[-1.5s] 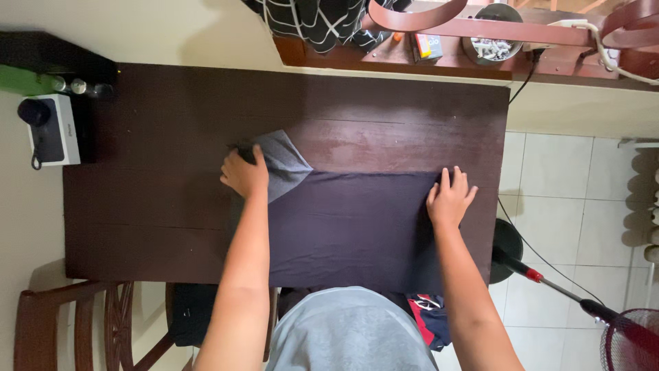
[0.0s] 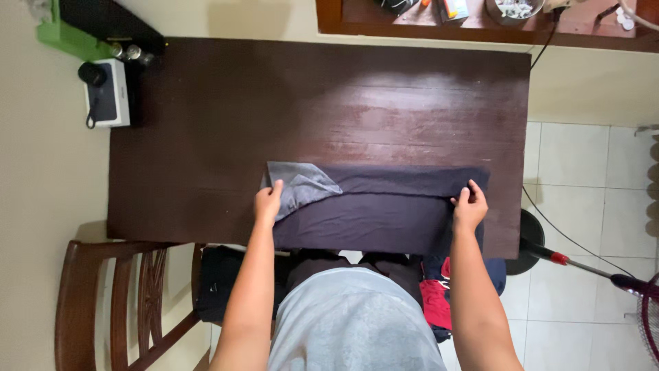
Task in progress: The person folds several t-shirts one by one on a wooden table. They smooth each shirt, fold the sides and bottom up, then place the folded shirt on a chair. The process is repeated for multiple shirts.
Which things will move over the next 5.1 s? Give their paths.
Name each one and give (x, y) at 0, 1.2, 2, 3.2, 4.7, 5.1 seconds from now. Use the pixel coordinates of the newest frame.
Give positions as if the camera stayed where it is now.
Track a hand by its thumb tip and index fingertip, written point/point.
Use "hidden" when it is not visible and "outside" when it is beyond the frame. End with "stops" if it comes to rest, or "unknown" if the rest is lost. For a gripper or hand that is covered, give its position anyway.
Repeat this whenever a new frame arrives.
left hand: (279, 182)/(278, 197) (273, 206)/(279, 203) (272, 208)/(275, 209) (398, 222)/(395, 191) (348, 214)/(335, 184) (290, 209)/(274, 179)
right hand: (466, 186)/(471, 177) (461, 214)/(476, 203) (458, 225)/(476, 217) (451, 208)/(469, 184) (353, 211)/(352, 186) (347, 213)/(346, 186)

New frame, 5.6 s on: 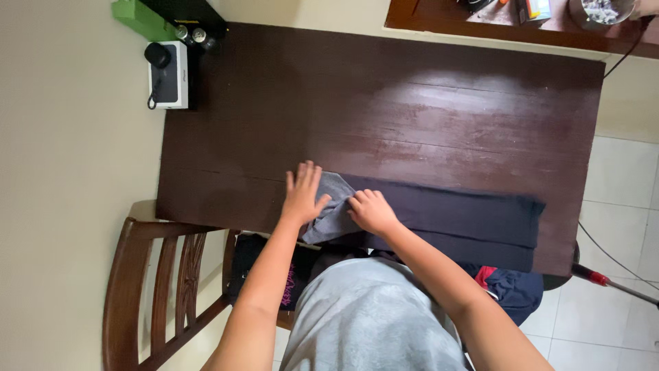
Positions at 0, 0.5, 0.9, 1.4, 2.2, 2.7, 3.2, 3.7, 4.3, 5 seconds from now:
left hand: (330, 196)/(316, 165) (345, 230)/(340, 213) (334, 187)/(329, 190) (330, 181)/(325, 180) (330, 188)/(323, 187) (325, 185)/(319, 181) (357, 213)/(338, 175) (378, 210)/(370, 179) (390, 213)/(383, 181) (320, 178)/(309, 168)
right hand: (350, 214)/(351, 200) (363, 213)/(364, 209) (375, 192)/(378, 187) (378, 195)/(375, 188) (370, 221)/(374, 184) (369, 220)/(375, 185) (361, 217)/(368, 183) (392, 212)/(414, 182) (497, 211)/(530, 192) (524, 204)/(532, 196)

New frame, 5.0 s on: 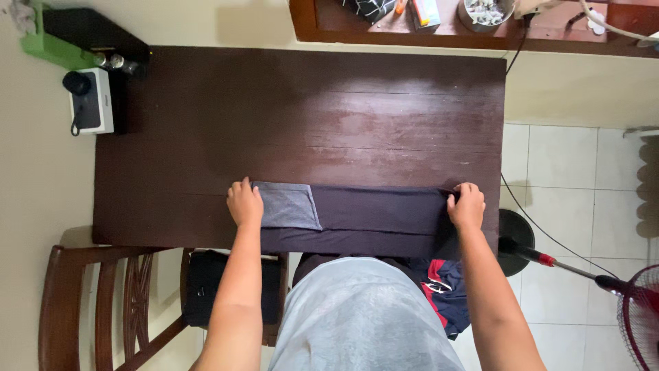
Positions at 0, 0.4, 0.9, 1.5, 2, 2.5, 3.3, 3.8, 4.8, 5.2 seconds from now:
dark navy t-shirt with grey sleeves: (353, 220) (354, 220) (354, 220) (353, 220) (358, 195) (359, 180) (358, 182) (356, 184) (357, 182) (357, 175)
left hand: (258, 189)/(246, 179) (250, 186)/(243, 187) (246, 188)/(242, 187) (241, 186)/(241, 183) (244, 138)/(244, 133) (230, 178)/(229, 186) (234, 184)/(236, 194) (263, 206)/(253, 217) (270, 239)/(262, 238) (258, 196)/(266, 199)
right hand: (451, 196)/(458, 188) (449, 196)/(455, 191) (451, 197)/(462, 192) (464, 190)/(459, 188) (472, 148)/(468, 143) (427, 186)/(444, 166) (431, 217)/(447, 198) (436, 224)/(456, 210) (457, 227)/(465, 218) (471, 198)/(467, 199)

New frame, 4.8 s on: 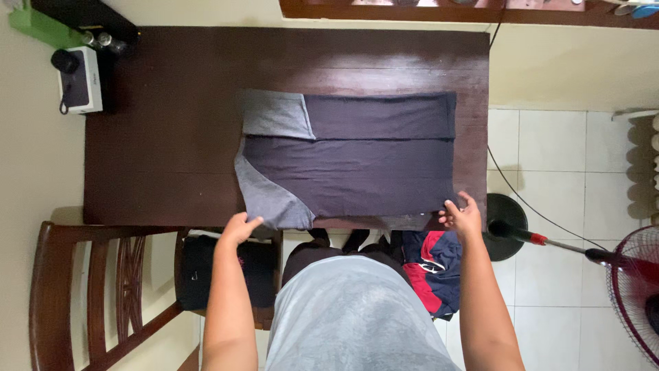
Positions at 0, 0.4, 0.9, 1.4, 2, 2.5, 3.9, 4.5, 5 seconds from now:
dark navy t-shirt with grey sleeves: (347, 160) (347, 151) (349, 136) (348, 135) (347, 136) (347, 136) (345, 139) (354, 137) (351, 135)
left hand: (262, 218)/(254, 219) (249, 175)/(258, 179) (251, 141)/(260, 145) (219, 159)/(228, 163) (240, 167)/(242, 173) (237, 171)/(241, 173) (370, 182)/(363, 145) (324, 198)/(317, 166) (263, 192)/(239, 167)
right hand: (447, 200)/(455, 192) (460, 171)/(455, 172) (452, 147)/(450, 144) (466, 148)/(467, 152) (453, 166)/(453, 172) (448, 166)/(449, 169) (425, 166)/(429, 142) (335, 180)/(326, 161) (305, 172)/(308, 165)

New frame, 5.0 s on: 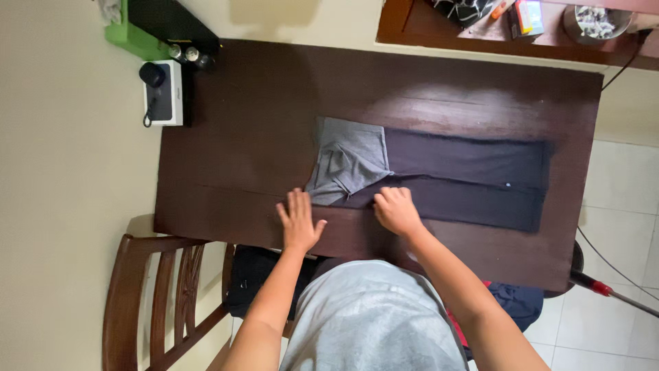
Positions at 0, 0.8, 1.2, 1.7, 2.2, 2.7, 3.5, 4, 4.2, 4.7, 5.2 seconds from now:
left hand: (327, 220)/(305, 192) (343, 148)/(333, 153) (326, 138)/(328, 143) (339, 146)/(335, 153) (328, 178)/(325, 181) (328, 179)/(322, 185) (322, 156)/(318, 164) (358, 201)/(350, 166) (354, 204)/(341, 161) (401, 208)/(408, 182) (437, 209)/(431, 173)
right hand: (375, 207)/(378, 200) (366, 182)/(367, 186) (389, 164)/(389, 165) (398, 160)/(396, 164) (385, 182)/(384, 189) (375, 199)/(384, 202) (390, 170)/(397, 163) (372, 198)/(381, 169) (371, 198)/(381, 167) (416, 202)/(437, 176) (514, 199)/(547, 189)

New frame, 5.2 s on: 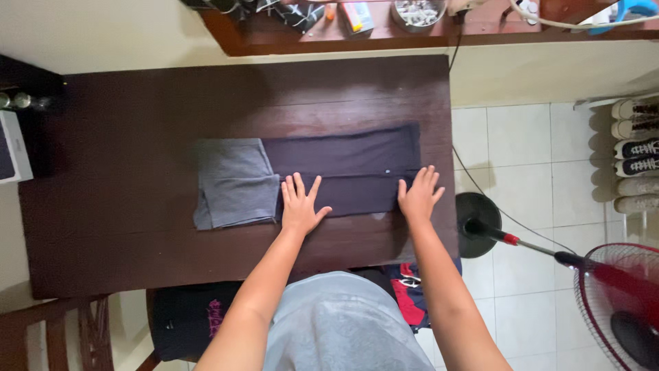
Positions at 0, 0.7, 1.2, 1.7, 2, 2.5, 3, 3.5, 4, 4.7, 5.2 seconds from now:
dark navy t-shirt with grey sleeves: (309, 177) (309, 178) (312, 179) (330, 188) (332, 190) (322, 191) (322, 189) (320, 190) (321, 190) (327, 189) (321, 190)
left hand: (331, 208)/(317, 176) (334, 203)/(319, 173) (296, 201)/(268, 160) (352, 211)/(329, 171) (325, 183)/(316, 168) (264, 191)/(280, 180) (282, 225)/(264, 202) (272, 171)/(259, 155) (272, 155)/(267, 151) (298, 173)/(270, 150) (314, 237)/(297, 195)
right hand: (402, 183)/(427, 168) (403, 176)/(403, 172) (411, 178)/(416, 147) (376, 204)/(384, 158) (327, 222)/(323, 176) (278, 224)/(270, 180) (334, 219)/(335, 193) (358, 183)/(367, 160) (368, 146)/(372, 142) (356, 171)/(376, 144) (329, 224)/(329, 192)

